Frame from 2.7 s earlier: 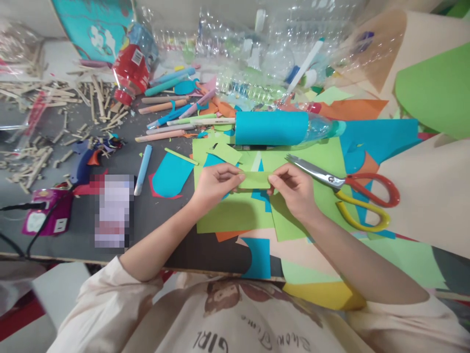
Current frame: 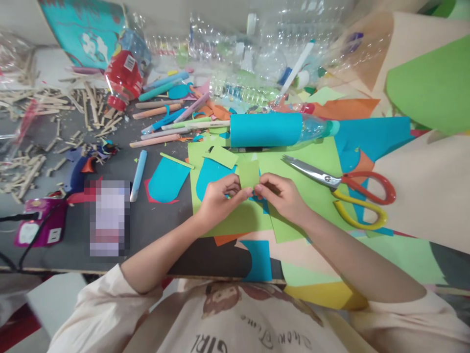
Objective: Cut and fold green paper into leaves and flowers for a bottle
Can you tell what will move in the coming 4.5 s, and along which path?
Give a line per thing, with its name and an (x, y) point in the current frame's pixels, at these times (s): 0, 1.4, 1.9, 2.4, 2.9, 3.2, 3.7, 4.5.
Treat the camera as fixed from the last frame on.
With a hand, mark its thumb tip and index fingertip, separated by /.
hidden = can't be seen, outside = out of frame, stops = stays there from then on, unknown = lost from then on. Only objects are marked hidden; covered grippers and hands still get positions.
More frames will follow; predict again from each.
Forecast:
folded green paper strip: (249, 176) (256, 176) (264, 178) (255, 176) (260, 176) (256, 175) (258, 174) (257, 171)
left hand: (259, 188)/(240, 198) (248, 188)/(245, 180) (248, 193)/(251, 197) (253, 190)/(253, 189) (252, 193)/(262, 189) (248, 185)/(255, 183) (240, 175)/(245, 179) (90, 151)/(92, 162)
right hand: (250, 186)/(262, 196) (255, 181)/(266, 192) (268, 171)/(268, 183) (256, 184)/(261, 183) (260, 183)/(264, 189) (260, 180)/(268, 169) (255, 185)/(252, 170) (255, 183)/(249, 165)

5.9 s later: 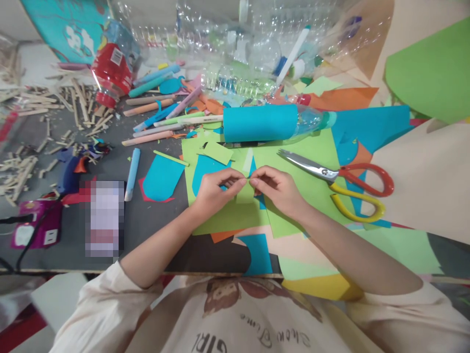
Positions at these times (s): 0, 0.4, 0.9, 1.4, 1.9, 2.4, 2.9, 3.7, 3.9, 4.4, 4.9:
folded green paper strip: (246, 188) (245, 192) (246, 190) (245, 189) (245, 189) (242, 176) (249, 175) (249, 172) (248, 173) (252, 177) (247, 187)
left hand: (248, 179)/(243, 186) (246, 177)/(240, 190) (250, 176)/(241, 187) (249, 174)/(241, 182) (246, 176)/(240, 184) (240, 168)/(225, 176) (247, 173)/(232, 177) (245, 175)/(232, 173) (243, 175)/(232, 171) (244, 191)/(244, 197) (246, 213)/(253, 204)
right hand: (246, 180)/(251, 186) (248, 179)/(250, 189) (245, 180)/(252, 187) (242, 177)/(251, 182) (250, 172)/(253, 184) (244, 182)/(255, 186) (256, 170)/(261, 179) (257, 168)/(259, 174) (258, 169)/(260, 175) (260, 169)/(259, 185) (249, 175)/(249, 183)

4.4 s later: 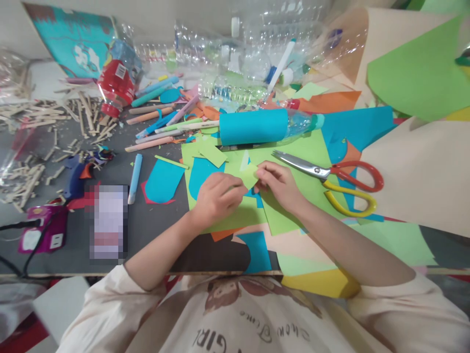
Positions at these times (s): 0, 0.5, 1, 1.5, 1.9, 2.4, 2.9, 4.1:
folded green paper strip: (249, 176) (245, 187) (244, 184) stops
black pen: hidden hidden hidden (234, 149) (241, 147) (296, 170) (282, 191) (281, 191)
left hand: (242, 190)/(242, 197) (245, 212)/(251, 203) (248, 217)/(251, 201) (252, 220)/(252, 200) stops
right hand: (255, 168)/(256, 184) (247, 175)/(247, 184) (245, 172)/(247, 179) (246, 169)/(247, 173) (257, 147)/(247, 151) (249, 178)/(259, 177) (246, 188)/(249, 192) (244, 188)/(247, 193)

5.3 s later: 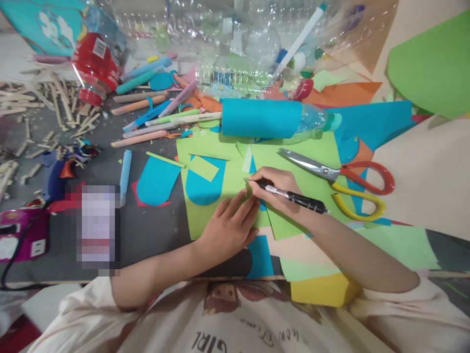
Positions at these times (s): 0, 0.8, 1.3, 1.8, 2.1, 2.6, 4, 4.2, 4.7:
folded green paper strip: (248, 183) (248, 183) (248, 183) (248, 183) (248, 183) (248, 183) (235, 190) (233, 186) (234, 184)
black pen: (287, 195) (304, 182) (302, 182) (302, 181) (307, 179) (305, 178) (286, 227) (283, 219) (286, 199)
small green paper rectangle: (203, 169) (203, 169) (203, 169) (203, 169) (203, 169) (203, 169) (210, 171) (206, 170) (233, 210)
left hand: (255, 226)/(257, 203) (258, 226)/(255, 204) (257, 225)/(255, 204) (257, 224)/(256, 204) (256, 224)/(255, 205) (256, 224)/(256, 204) (213, 177)/(207, 173) (205, 170)/(205, 169) (240, 213)/(250, 209)
right hand: (250, 183)/(254, 190) (261, 177)/(266, 185) (261, 177)/(266, 185) (262, 179)/(267, 184) (264, 179)/(271, 185) (263, 178)/(271, 185) (246, 215)/(231, 208) (245, 206)/(229, 200) (248, 190)/(257, 183)

